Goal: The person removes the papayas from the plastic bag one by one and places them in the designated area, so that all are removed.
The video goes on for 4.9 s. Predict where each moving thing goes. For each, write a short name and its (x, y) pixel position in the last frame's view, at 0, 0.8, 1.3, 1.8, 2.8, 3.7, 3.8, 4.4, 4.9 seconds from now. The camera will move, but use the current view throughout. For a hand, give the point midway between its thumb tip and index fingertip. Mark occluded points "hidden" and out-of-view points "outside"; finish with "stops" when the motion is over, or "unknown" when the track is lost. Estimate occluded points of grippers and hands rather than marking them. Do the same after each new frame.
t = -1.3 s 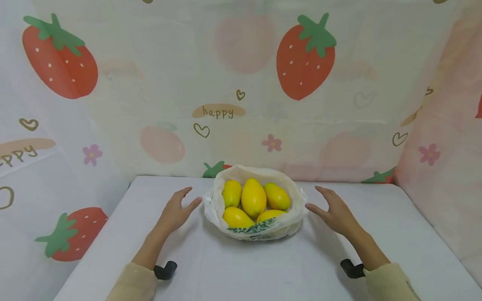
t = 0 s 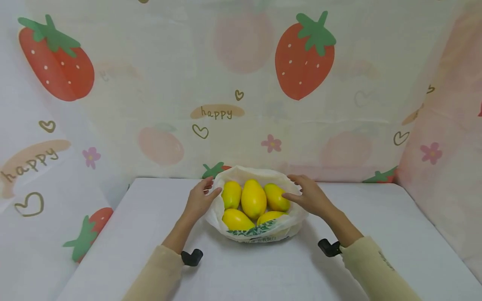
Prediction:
small yellow papaya: (276, 197) (276, 197) (276, 197) (276, 197) (273, 196) (275, 182) (277, 179) (301, 169) (318, 177)
right hand: (279, 184) (277, 183) (274, 183) (267, 187) (266, 194) (271, 178) (274, 175) (296, 166) (310, 174)

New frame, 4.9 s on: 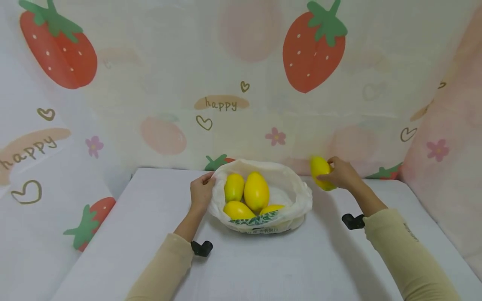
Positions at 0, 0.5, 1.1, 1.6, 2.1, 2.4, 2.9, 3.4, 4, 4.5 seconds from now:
small yellow papaya: (323, 173) (326, 182) (326, 186) stops
right hand: (315, 170) (318, 177) (318, 182) (317, 178) (309, 174) (297, 170) (277, 179) (267, 197) (266, 208) (266, 214)

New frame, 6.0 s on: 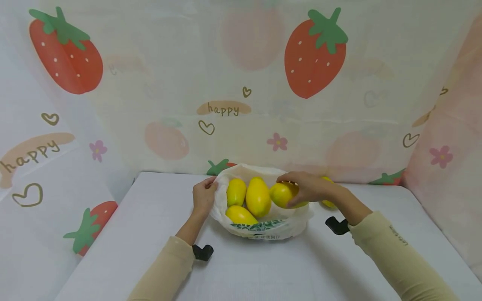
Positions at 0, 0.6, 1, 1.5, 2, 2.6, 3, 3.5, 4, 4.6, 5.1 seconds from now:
yellow papaya with green tip: (288, 196) (297, 188) (310, 179) (327, 172) (344, 170) (353, 173) (357, 178) (358, 185) (357, 189) stops
right hand: (276, 192) (285, 184) (296, 176) (311, 169) (325, 167) (334, 169) (337, 171) (339, 178) (339, 181) stops

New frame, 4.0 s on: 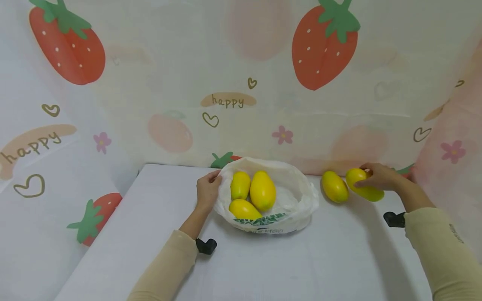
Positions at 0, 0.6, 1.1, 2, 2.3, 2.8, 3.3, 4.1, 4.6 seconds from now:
right hand: (345, 176) (346, 177) (348, 175) (347, 179) (348, 179) (349, 174) (344, 171) (318, 164) (297, 169)

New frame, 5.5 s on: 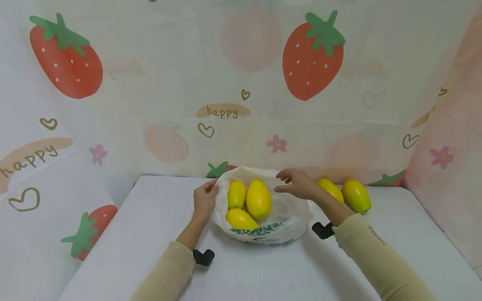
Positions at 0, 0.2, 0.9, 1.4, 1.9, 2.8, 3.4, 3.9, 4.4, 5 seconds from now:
large yellow papaya: (259, 200) (259, 200) (259, 200) (259, 200) (259, 200) (271, 201) (272, 198) (276, 191) (282, 184) (295, 176)
right hand: (270, 182) (266, 184) (257, 186) (255, 187) (253, 190) (261, 191) (262, 188) (267, 183) (273, 175) (285, 167)

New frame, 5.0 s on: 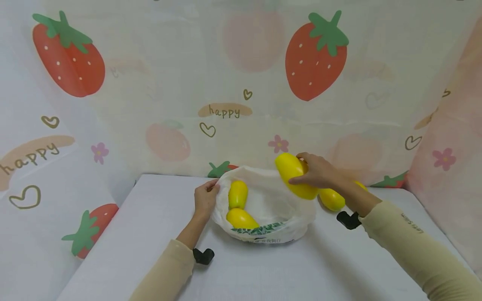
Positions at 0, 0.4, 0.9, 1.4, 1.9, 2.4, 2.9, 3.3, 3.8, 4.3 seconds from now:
large yellow papaya: (297, 176) (306, 169) (321, 166) (341, 166) (363, 172) (377, 178) (388, 187) (392, 194) (391, 198) (389, 203)
right hand: (287, 168) (295, 161) (308, 158) (328, 158) (348, 163) (363, 169) (373, 177) (373, 185) (372, 188) (374, 190)

